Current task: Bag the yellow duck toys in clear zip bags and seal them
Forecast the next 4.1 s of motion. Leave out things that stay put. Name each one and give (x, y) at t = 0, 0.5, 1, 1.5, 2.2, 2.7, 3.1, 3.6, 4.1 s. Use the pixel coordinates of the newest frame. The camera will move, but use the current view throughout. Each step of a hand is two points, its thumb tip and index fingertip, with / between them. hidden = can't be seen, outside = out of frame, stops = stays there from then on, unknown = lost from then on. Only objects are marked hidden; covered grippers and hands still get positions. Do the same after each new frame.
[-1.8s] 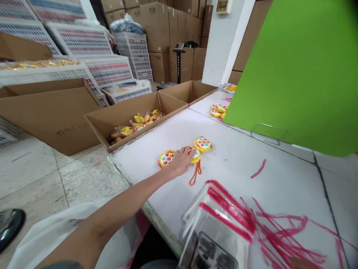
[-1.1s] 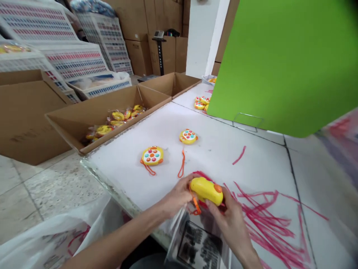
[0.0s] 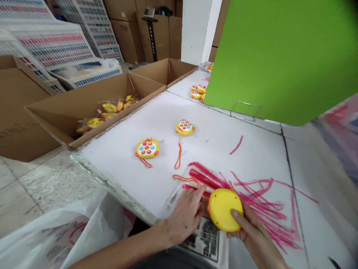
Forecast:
yellow duck toy with orange strap: (225, 209) (218, 195) (213, 204) (209, 211) (199, 244) (201, 244) (206, 236) (207, 234) (208, 232)
clear printed plastic bag: (202, 232) (203, 233) (198, 235) (198, 235) (196, 238) (197, 238) (202, 231) stops
left hand: (202, 209)/(207, 190) (208, 214)/(212, 209) (198, 204)/(201, 202) (193, 191)/(194, 199) (197, 200)/(198, 209) (197, 203)/(203, 212) (194, 198)/(194, 202) (196, 200)/(196, 201) (188, 198)/(192, 205)
right hand: (234, 209)/(229, 196) (226, 203)/(228, 186) (221, 212)/(222, 191) (219, 215)/(215, 193) (203, 201)/(198, 197) (211, 195)/(210, 198) (282, 217)/(285, 220) (224, 210)/(222, 207) (229, 211)/(228, 215)

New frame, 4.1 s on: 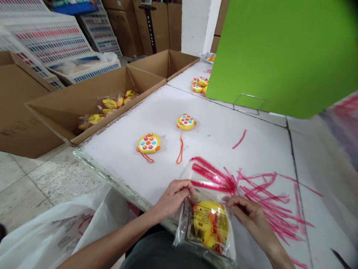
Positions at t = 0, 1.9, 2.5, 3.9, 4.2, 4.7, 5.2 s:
yellow duck toy with orange strap: (186, 122) (200, 149) (218, 180) (218, 199) (220, 198) (203, 232) (203, 233)
clear printed plastic bag: hidden (201, 204) (210, 222) (206, 231) (205, 227) (201, 226) (201, 228)
left hand: (190, 192)/(194, 198) (196, 162)/(205, 155) (214, 213)/(216, 198) (211, 209)/(203, 210) (197, 186)/(197, 188) (203, 190)/(204, 192) (201, 193)/(203, 201)

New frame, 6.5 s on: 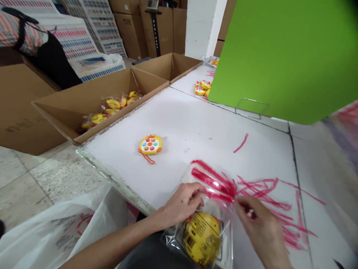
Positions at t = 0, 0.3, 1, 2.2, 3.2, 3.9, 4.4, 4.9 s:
yellow duck toy with orange strap: (202, 238) (203, 238) (206, 232) (209, 228) (187, 211) hidden hidden hidden
clear printed plastic bag: (200, 232) (200, 234) (204, 229) (205, 230) (185, 206) hidden hidden hidden
thin red peel-off strip: hidden hidden hidden hidden hidden hidden (206, 153) (199, 152)
left hand: (200, 197)/(206, 200) (200, 198)/(207, 205) (199, 192)/(201, 194) (189, 190)/(193, 197) (172, 194)/(170, 195) (189, 176)/(195, 169) (207, 168)/(212, 168) (203, 169)/(208, 169)
right hand: (241, 205)/(244, 204) (207, 192)/(206, 193) unknown

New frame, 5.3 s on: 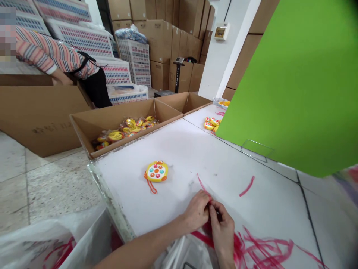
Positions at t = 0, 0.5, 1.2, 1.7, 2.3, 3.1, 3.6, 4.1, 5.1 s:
left hand: (207, 209)/(212, 210) (207, 209)/(213, 210) (207, 210)/(212, 212) (207, 210)/(212, 212) (207, 210)/(212, 211) (208, 210)/(212, 211) (207, 210)/(213, 212) (207, 211)/(212, 212) (164, 182)/(164, 164)

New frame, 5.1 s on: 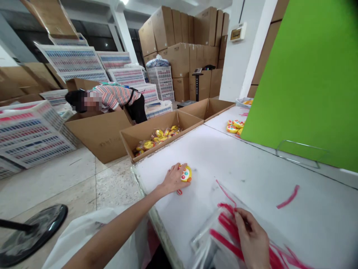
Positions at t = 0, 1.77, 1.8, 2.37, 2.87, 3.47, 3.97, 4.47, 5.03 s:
yellow duck toy with orange strap: (184, 174) (246, 250) (245, 249) (225, 236) (225, 233) (237, 235) (254, 255) outside outside
small knife with wooden handle: hidden outside outside (257, 223) (240, 212) hidden outside stops
small white wiping cloth: hidden hidden hidden hidden hidden hidden hidden outside (238, 237)
left hand: (188, 183)/(188, 166) (249, 259)/(241, 219) (249, 260)/(242, 222) (227, 241)/(222, 211) (229, 236)/(218, 205) (240, 234)/(229, 210) (259, 254)/(249, 228) outside/(232, 236) (237, 267)/(238, 246)
right hand: (237, 215)/(236, 212) outside outside (254, 227)/(252, 223) (241, 220)/(238, 226) outside unknown

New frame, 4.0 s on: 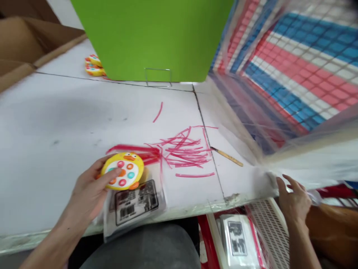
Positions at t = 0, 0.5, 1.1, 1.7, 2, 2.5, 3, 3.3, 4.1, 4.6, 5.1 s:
yellow duck toy with orange strap: (123, 171) (120, 194) stops
small white wiping cloth: (271, 184) (164, 171) (117, 170) (114, 174) (114, 174) (115, 172) (117, 181) (114, 175) (116, 173) (121, 177) (121, 177)
left hand: (126, 167)/(121, 157) (120, 192)/(117, 174) (125, 187)/(122, 175) stops
right hand: (281, 178)/(283, 178) (160, 171)/(163, 167) (125, 167)/(129, 172) (124, 173)/(129, 176) (123, 172)/(128, 176) (128, 166)/(133, 171) (125, 178)/(131, 179) (124, 173)/(130, 177) (126, 168)/(133, 172) (130, 176)/(136, 172) (128, 174)/(135, 176)

